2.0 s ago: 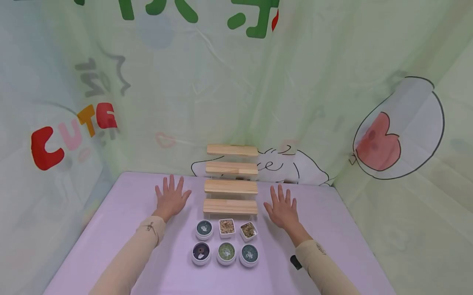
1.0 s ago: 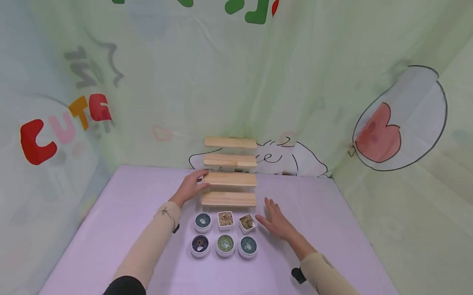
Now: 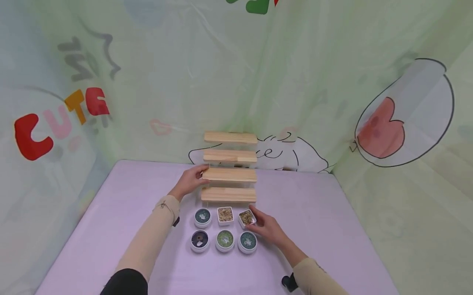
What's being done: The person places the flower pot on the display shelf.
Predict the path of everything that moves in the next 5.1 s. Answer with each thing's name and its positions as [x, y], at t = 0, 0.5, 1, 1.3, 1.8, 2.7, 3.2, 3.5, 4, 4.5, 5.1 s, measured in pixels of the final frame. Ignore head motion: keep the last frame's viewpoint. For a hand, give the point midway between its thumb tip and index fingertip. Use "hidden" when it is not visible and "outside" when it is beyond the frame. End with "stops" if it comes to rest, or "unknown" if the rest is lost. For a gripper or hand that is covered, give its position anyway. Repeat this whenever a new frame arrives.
square white pot with olive-brown filling: [247, 219] [246, 217] [247, 211] [244, 200] [238, 174] [227, 139] [226, 135] [224, 133] [221, 130] stops
right hand: [258, 215] [257, 215] [258, 209] [255, 198] [249, 172] [235, 137] [237, 132] [236, 130] [232, 127] [233, 129] [249, 160]

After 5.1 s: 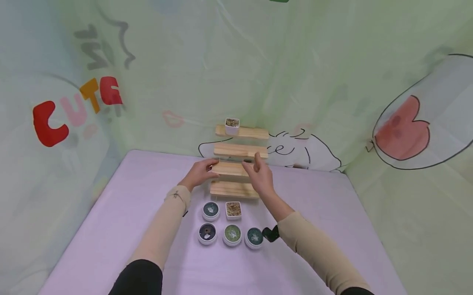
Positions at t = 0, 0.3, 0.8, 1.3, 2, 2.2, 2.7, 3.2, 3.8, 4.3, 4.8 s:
round white pot with teal filling: [254, 238] [254, 238] [254, 238] [254, 238] [254, 237] [255, 236] [258, 220] [263, 194] [273, 160] [273, 139] [266, 131]
right hand: [261, 156] [268, 174] [269, 201] [268, 223] [264, 233] [264, 233] [267, 218] [274, 189] [285, 156] [285, 135] [280, 127]

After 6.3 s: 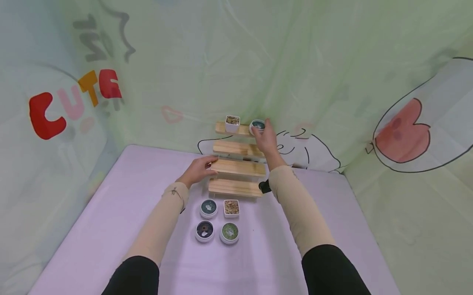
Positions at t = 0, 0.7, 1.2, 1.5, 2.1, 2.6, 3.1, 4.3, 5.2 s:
round white pot with green filling: [229, 233] [229, 233] [229, 233] [229, 233] [229, 233] [230, 233] [230, 232] [242, 198] [242, 152]
right hand: [272, 122] [276, 133] [268, 159] [264, 174] [253, 215] [244, 230] [242, 228] [253, 194] [252, 150]

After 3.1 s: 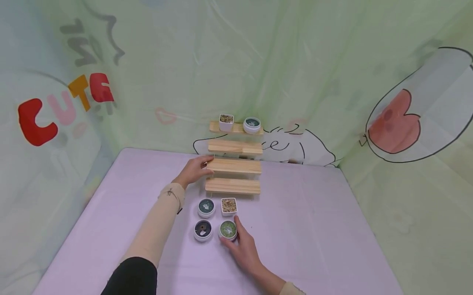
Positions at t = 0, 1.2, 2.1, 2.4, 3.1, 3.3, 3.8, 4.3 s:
round white pot with green filling: [228, 230] [238, 196] [237, 150] [234, 146] [230, 141] stops
right hand: [239, 226] [249, 191] [247, 148] [246, 143] [242, 138] [241, 138] [243, 140] [249, 152]

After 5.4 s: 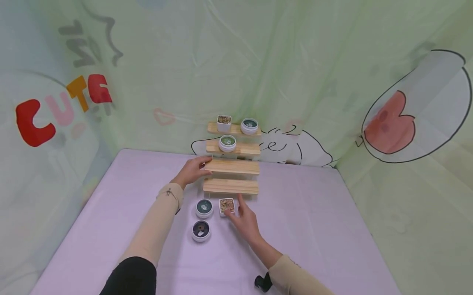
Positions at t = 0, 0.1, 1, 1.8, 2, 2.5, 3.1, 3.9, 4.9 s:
square white pot with tan filling: [226, 206] [226, 206] [227, 206] [227, 206] [230, 203] [238, 185] [248, 162] [251, 147] [250, 143]
right hand: [243, 202] [242, 204] [238, 204] [239, 203] [240, 200] [250, 183] [259, 160] [262, 143] [260, 139]

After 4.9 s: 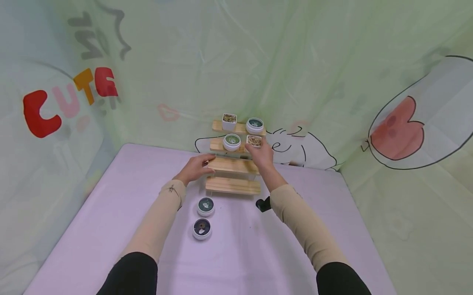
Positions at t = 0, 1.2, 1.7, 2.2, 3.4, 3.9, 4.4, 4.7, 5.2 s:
round white pot with teal filling: [205, 206] [205, 206] [205, 206] [205, 206] [206, 206] [207, 206] [210, 203] [215, 199] [223, 184]
right hand: [265, 139] [269, 154] [252, 171] [231, 190] [218, 202] [218, 202] [221, 199] [226, 195] [235, 181]

